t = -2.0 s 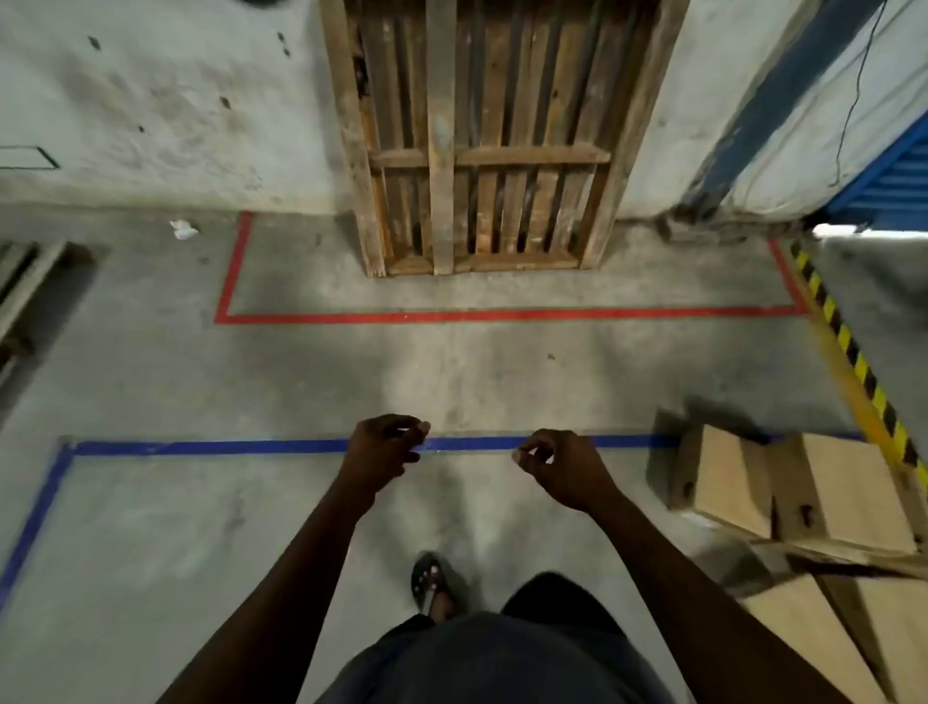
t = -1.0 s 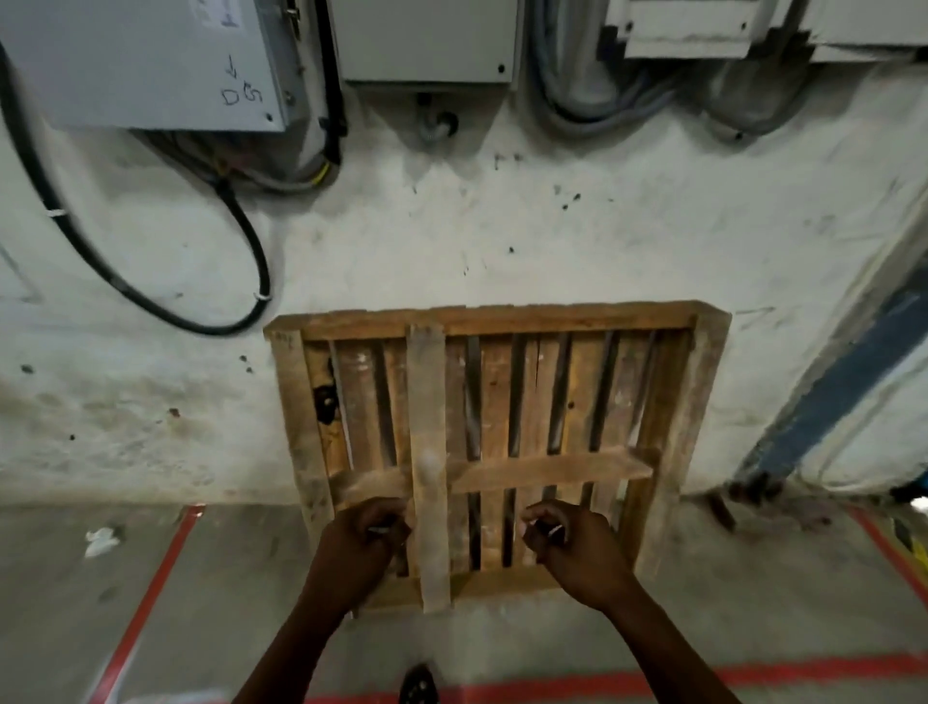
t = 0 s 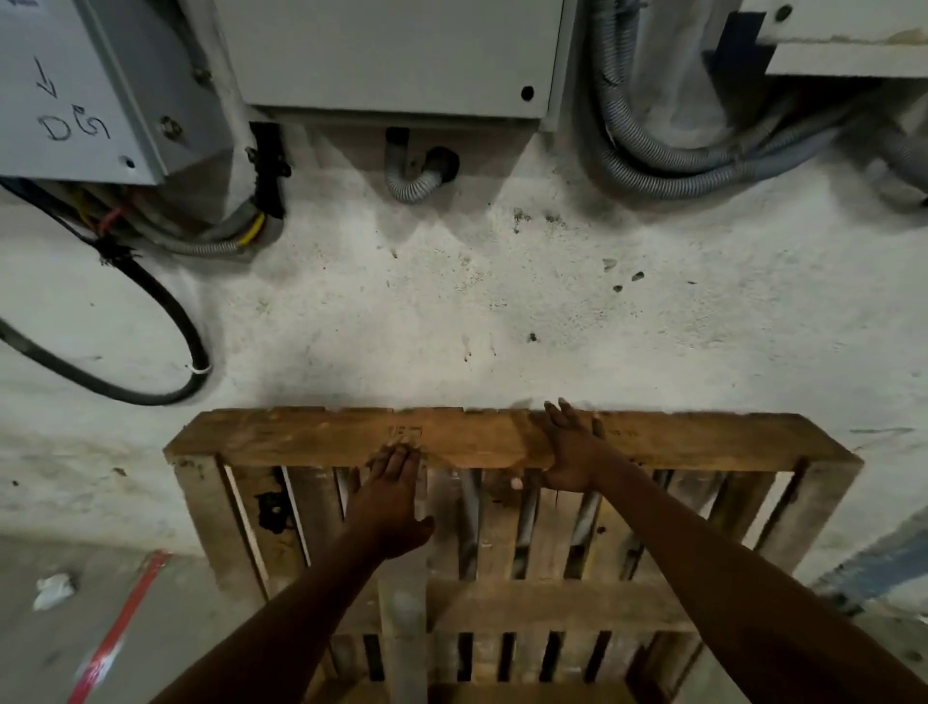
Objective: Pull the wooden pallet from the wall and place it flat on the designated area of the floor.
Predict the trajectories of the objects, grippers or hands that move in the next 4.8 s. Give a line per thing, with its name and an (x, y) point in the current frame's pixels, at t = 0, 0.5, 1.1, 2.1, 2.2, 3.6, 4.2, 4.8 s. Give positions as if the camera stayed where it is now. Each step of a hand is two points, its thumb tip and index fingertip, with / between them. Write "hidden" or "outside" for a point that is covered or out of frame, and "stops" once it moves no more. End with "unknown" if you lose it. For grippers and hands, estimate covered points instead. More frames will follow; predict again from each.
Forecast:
wooden pallet: (508, 566) (518, 591) outside outside outside hidden outside outside
left hand: (439, 512)/(414, 442) (439, 542)/(401, 524) (460, 674)/(414, 698) outside outside unknown
right hand: (517, 479)/(531, 408) (536, 497)/(550, 470) outside/(587, 690) outside outside unknown

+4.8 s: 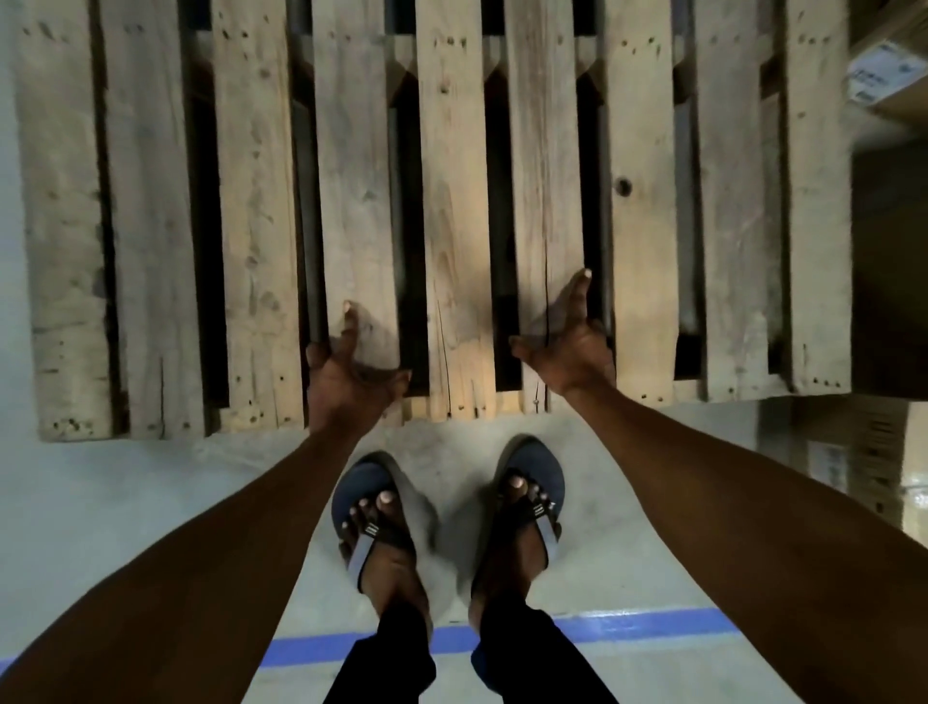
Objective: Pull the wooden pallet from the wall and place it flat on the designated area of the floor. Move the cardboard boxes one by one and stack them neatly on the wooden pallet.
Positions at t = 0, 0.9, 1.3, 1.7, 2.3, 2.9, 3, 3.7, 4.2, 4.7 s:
wooden pallet: (452, 145) (453, 79) stops
cardboard box with barcode labels: (870, 457) (870, 457) (870, 457) (870, 457) (870, 457) (870, 457) (870, 457) outside outside outside

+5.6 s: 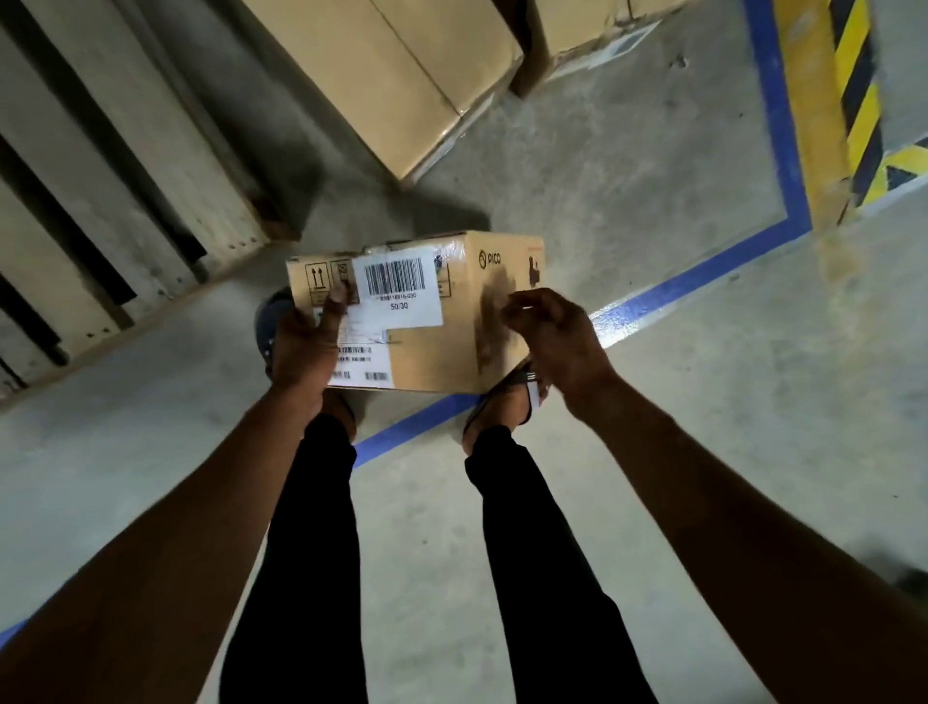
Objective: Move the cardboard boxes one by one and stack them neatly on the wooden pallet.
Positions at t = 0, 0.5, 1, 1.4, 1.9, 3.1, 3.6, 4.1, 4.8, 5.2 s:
cardboard box with barcode labels: (418, 311) (365, 337) outside outside outside outside outside outside outside outside
left hand: (342, 286)/(337, 308) (225, 314)/(243, 330) outside outside outside outside outside outside outside outside
right hand: (499, 314)/(508, 304) (471, 274)/(485, 294) outside outside outside outside outside outside outside outside

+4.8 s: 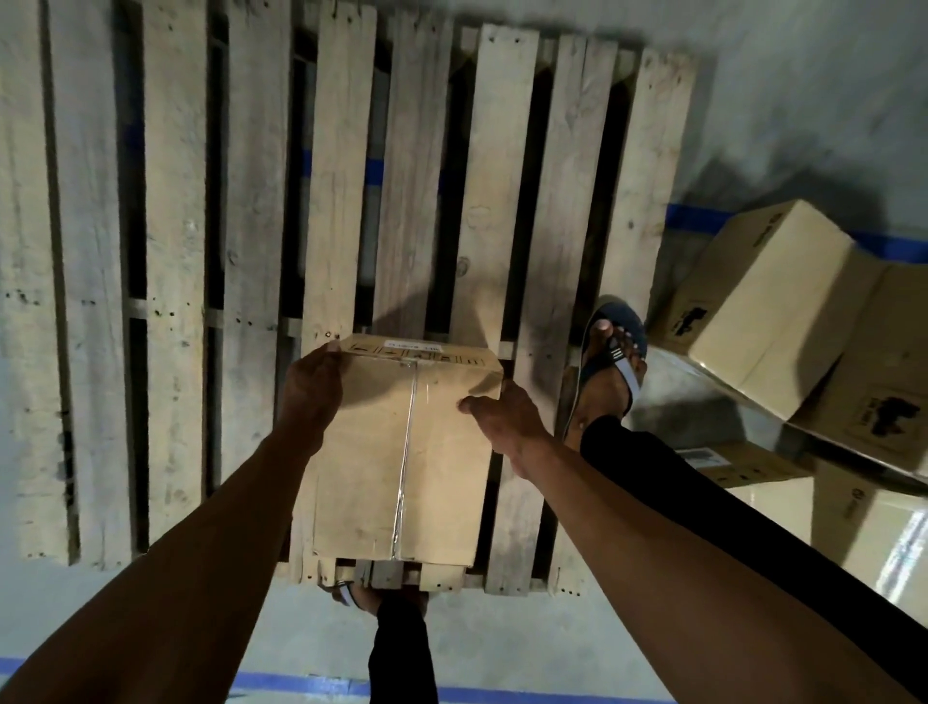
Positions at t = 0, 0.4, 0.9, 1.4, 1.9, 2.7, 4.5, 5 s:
cardboard box with barcode labels: (406, 453) (407, 454) (409, 454) (395, 408) stops
cardboard box with barcode labels: (754, 486) (754, 486) (754, 486) (754, 486) (754, 486) (754, 486) (754, 486) (703, 547)
left hand: (335, 343)/(351, 348) (336, 342)/(351, 347) (336, 341)/(351, 357) (247, 577)/(267, 616) outside outside unknown
right hand: (457, 404)/(474, 393) (463, 400)/(474, 392) (466, 397)/(484, 384) (506, 592)/(519, 574) outside outside outside (807, 634)/(825, 602)

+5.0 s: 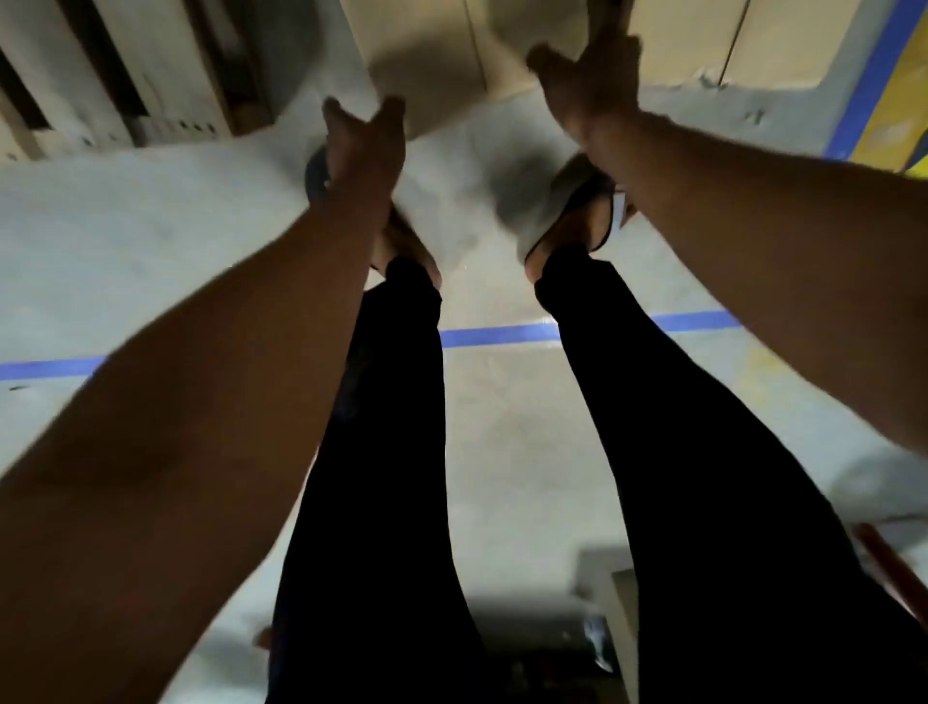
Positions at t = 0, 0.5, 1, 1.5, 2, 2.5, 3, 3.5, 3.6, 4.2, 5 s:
cardboard box with barcode labels: (471, 51) (476, 17) outside outside (380, 34) outside hidden hidden hidden hidden hidden
right hand: (536, 46)/outside (576, 18)/outside (427, 11)/outside outside outside unknown

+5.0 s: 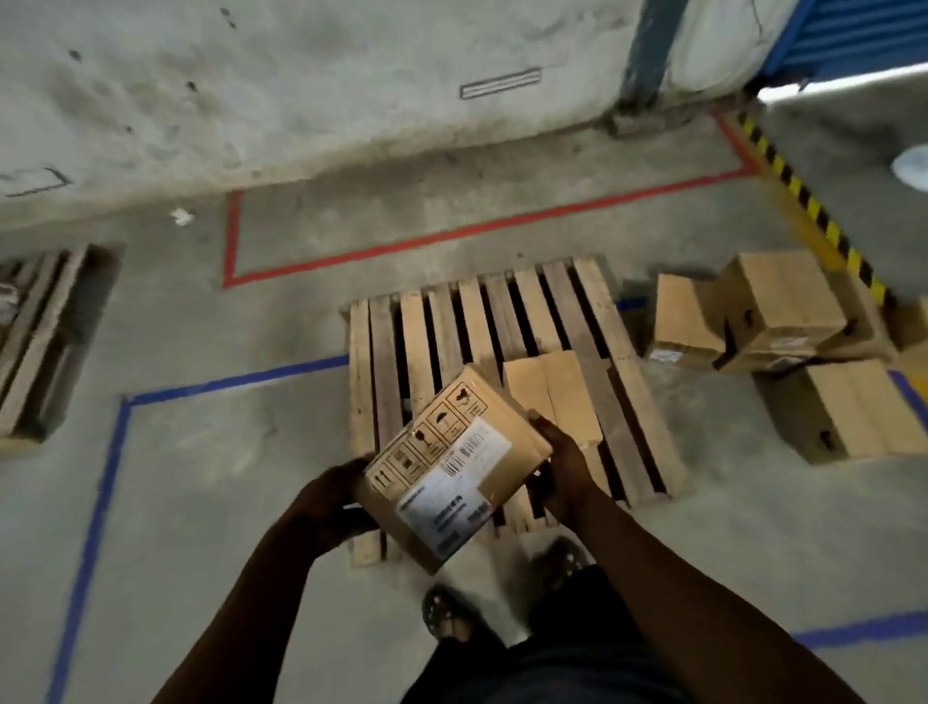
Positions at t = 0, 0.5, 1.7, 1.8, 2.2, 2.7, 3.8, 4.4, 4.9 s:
cardboard box with barcode labels: (560, 448) (471, 399) (472, 423) (473, 423) (481, 420) (479, 415) (482, 416) (480, 416) (501, 414)

